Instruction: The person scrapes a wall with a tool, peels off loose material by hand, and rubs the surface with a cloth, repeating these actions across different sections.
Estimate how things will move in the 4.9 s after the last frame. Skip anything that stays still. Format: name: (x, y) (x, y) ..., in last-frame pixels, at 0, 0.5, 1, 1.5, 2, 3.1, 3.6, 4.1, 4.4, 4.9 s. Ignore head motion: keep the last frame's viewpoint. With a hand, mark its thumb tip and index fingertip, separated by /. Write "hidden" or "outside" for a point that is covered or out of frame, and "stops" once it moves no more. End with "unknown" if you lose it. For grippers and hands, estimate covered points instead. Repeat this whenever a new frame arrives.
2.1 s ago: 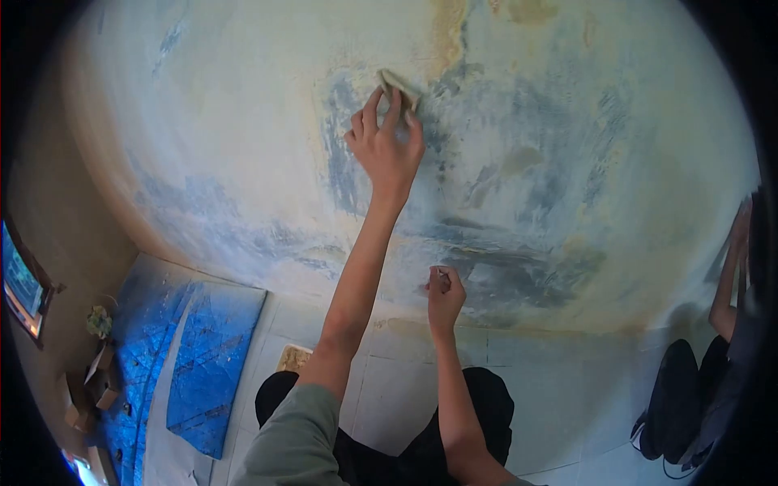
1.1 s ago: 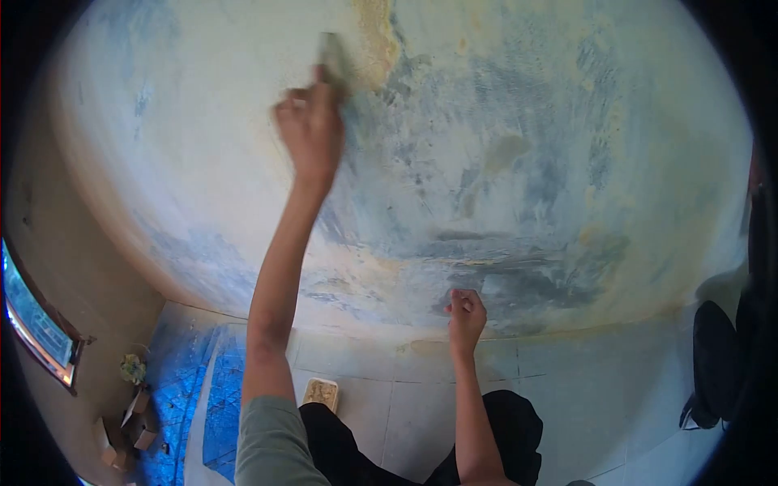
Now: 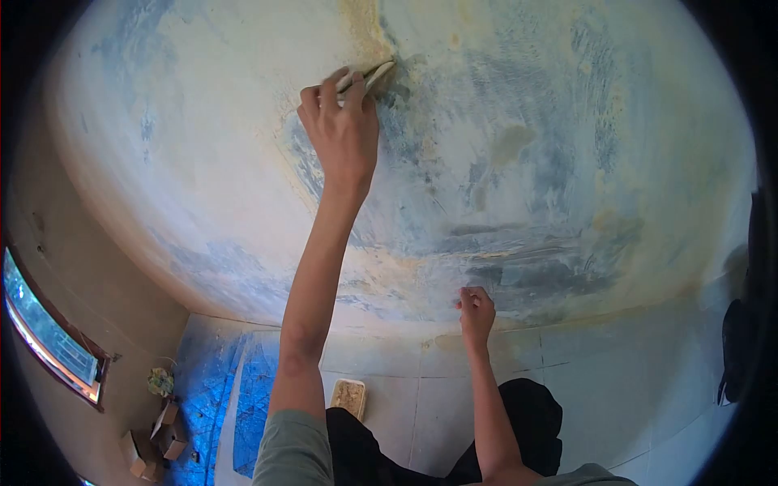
folded beige cloth: (367, 78) (364, 47) (406, 41) (380, 1) outside hidden hidden hidden (483, 276) (469, 299)
left hand: (364, 86)/(356, 77) (355, 73)/(357, 54) (384, 63)/(389, 44) (363, 33)/(366, 12) (369, 25)/outside (469, 197)/(470, 161) unknown
right hand: (462, 289)/(461, 294) (466, 289)/(465, 294) (475, 287)/(474, 292) (469, 287)/(469, 293) (488, 302)/(490, 306) (489, 313)/(493, 314) unknown

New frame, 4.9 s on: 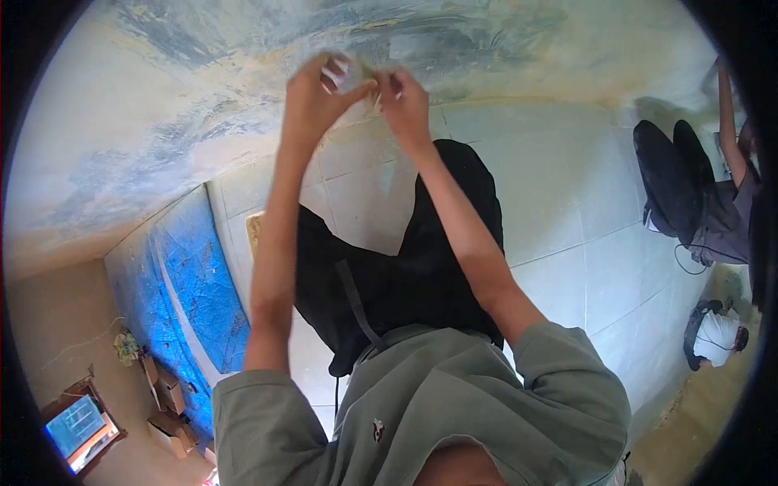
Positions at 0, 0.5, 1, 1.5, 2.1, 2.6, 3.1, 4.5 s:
folded beige cloth: (360, 78) (355, 181) (342, 162) (389, 153) (442, 116) (409, 120) outside hidden
left hand: (368, 85)/(352, 70) (349, 179)/(342, 175) (345, 164)/(336, 154) (294, 132)/(304, 120) (262, 239)/(261, 233) (312, 182)/(315, 174) (301, 215)/(309, 214) (301, 206)/(304, 213)
right hand: (379, 79)/(380, 84) (362, 174)/(360, 169) (353, 185)/(350, 171) (379, 170)/(395, 161) (441, 122)/(439, 112) (410, 130)/(406, 117) outside unknown

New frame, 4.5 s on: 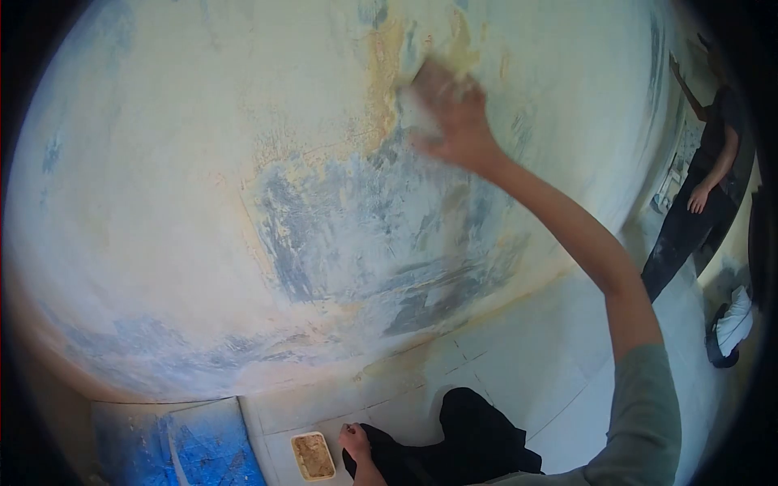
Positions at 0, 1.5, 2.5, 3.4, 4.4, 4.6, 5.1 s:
folded beige cloth: (421, 80) (405, 340) (404, 70) (390, 102) (371, 120) (367, 111) (355, 89)
right hand: (417, 134)/(410, 96) (408, 346)/(406, 338) (416, 90)/(393, 84) (407, 149)/(396, 115) (381, 150)/(387, 101) (380, 69)/(392, 17) (402, 93)/(387, 49)

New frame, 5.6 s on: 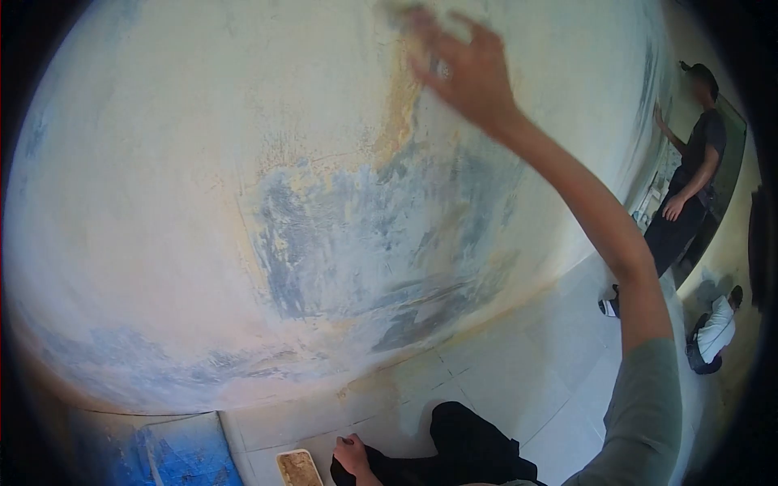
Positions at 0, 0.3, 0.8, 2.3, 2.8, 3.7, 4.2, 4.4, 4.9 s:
folded beige cloth: (401, 15) (409, 46) (398, 177) (360, 390) (377, 382) hidden hidden hidden hidden
right hand: (414, 83)/(407, 42) (420, 113)/(415, 68) (426, 198)/(413, 167) (373, 389)/(365, 383) (381, 388)/(383, 383) (396, 202)/(394, 183) (390, 189)/(376, 184) (403, 187)/(392, 183) (394, 214)/(397, 176)

